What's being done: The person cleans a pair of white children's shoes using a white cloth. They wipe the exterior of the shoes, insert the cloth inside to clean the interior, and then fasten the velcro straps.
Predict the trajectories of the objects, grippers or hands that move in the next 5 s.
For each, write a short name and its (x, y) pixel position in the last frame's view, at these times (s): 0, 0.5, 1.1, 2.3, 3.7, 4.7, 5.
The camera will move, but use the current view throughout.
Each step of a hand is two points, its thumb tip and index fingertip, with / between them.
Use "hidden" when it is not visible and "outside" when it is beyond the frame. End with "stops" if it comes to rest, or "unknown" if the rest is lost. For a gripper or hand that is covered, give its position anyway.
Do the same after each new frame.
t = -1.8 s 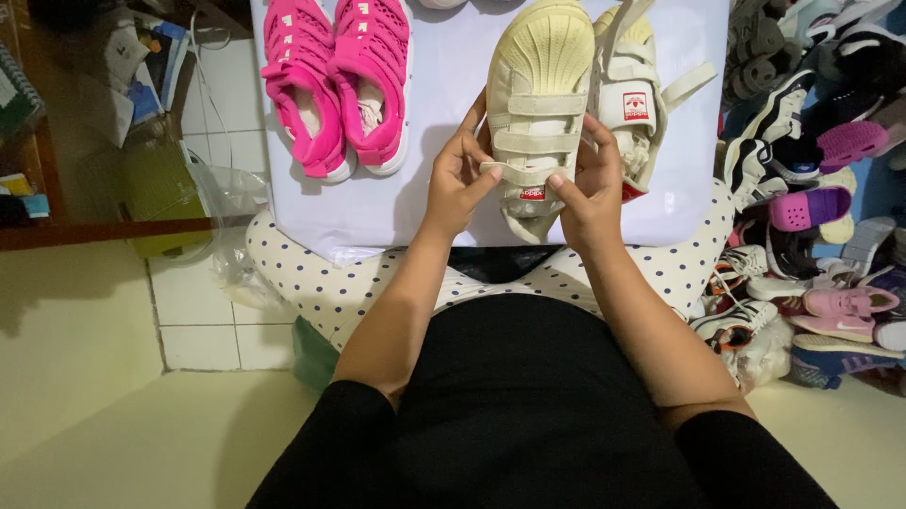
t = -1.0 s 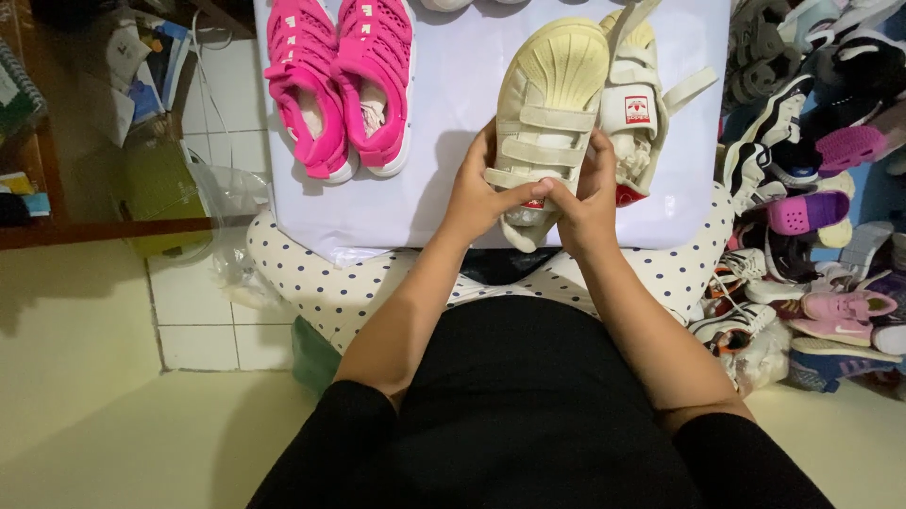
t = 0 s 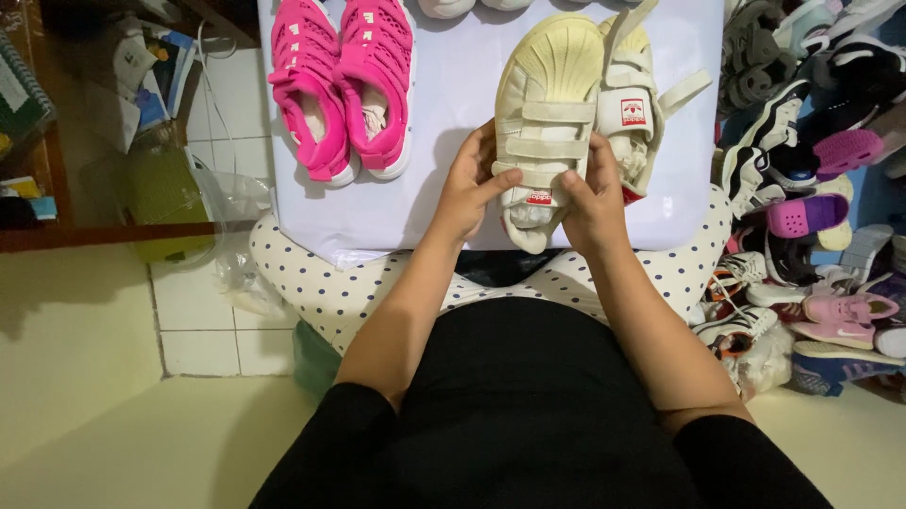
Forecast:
white velcro sneaker with cream toe: (545, 133) (539, 127) (543, 133) (466, 106) (438, 90) stops
white velcro sneaker with cream toe: (628, 110) (628, 110) (628, 110) (628, 110) (556, 120) (525, 143) (527, 135)
left hand: (527, 178)/(505, 120) (516, 170)/(499, 120) (536, 208)/(479, 127) (488, 178)/(452, 121) (565, 177)/(550, 113) (511, 108)/(502, 80) (520, 126)/(502, 104)
right hand: (561, 171)/(575, 132) (604, 158)/(569, 115) (566, 165)/(589, 122) (701, 128)/(739, 108) (573, 166)/(588, 138) (540, 127)/(542, 111) (553, 131)/(551, 107)

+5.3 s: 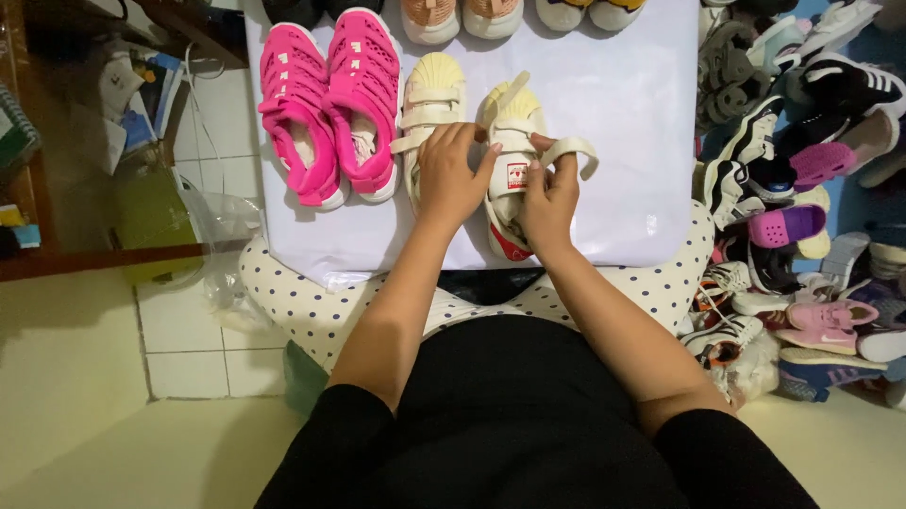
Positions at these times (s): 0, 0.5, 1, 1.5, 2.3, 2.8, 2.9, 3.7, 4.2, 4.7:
left hand: (500, 147)/(485, 139) (501, 154)/(488, 119) (496, 165)/(486, 148) (495, 186)/(494, 158) (483, 139)/(473, 138) (477, 132)/(474, 132) (478, 131)/(473, 132) (482, 144)/(478, 134) (480, 136)/(477, 137) (475, 137)/(476, 137)
right hand: (534, 163)/(535, 141) (556, 185)/(563, 182) (504, 115)/(553, 63) (501, 137)/(506, 122) (514, 124)/(516, 117) (516, 129)/(511, 88) (503, 122)/(511, 87) (496, 122)/(505, 128) (497, 132)/(507, 121) (499, 140)/(503, 130)

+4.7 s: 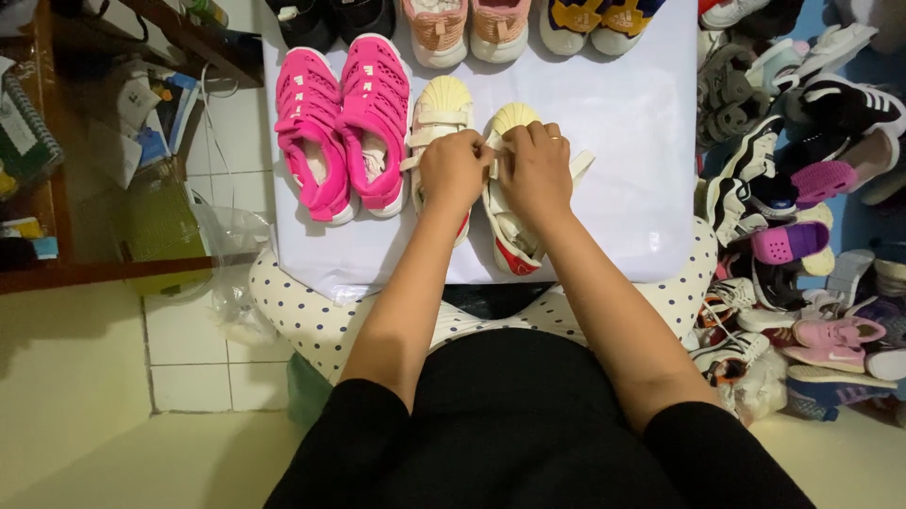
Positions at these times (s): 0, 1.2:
right hand: (504, 155)/(508, 144) (499, 158)/(494, 160)

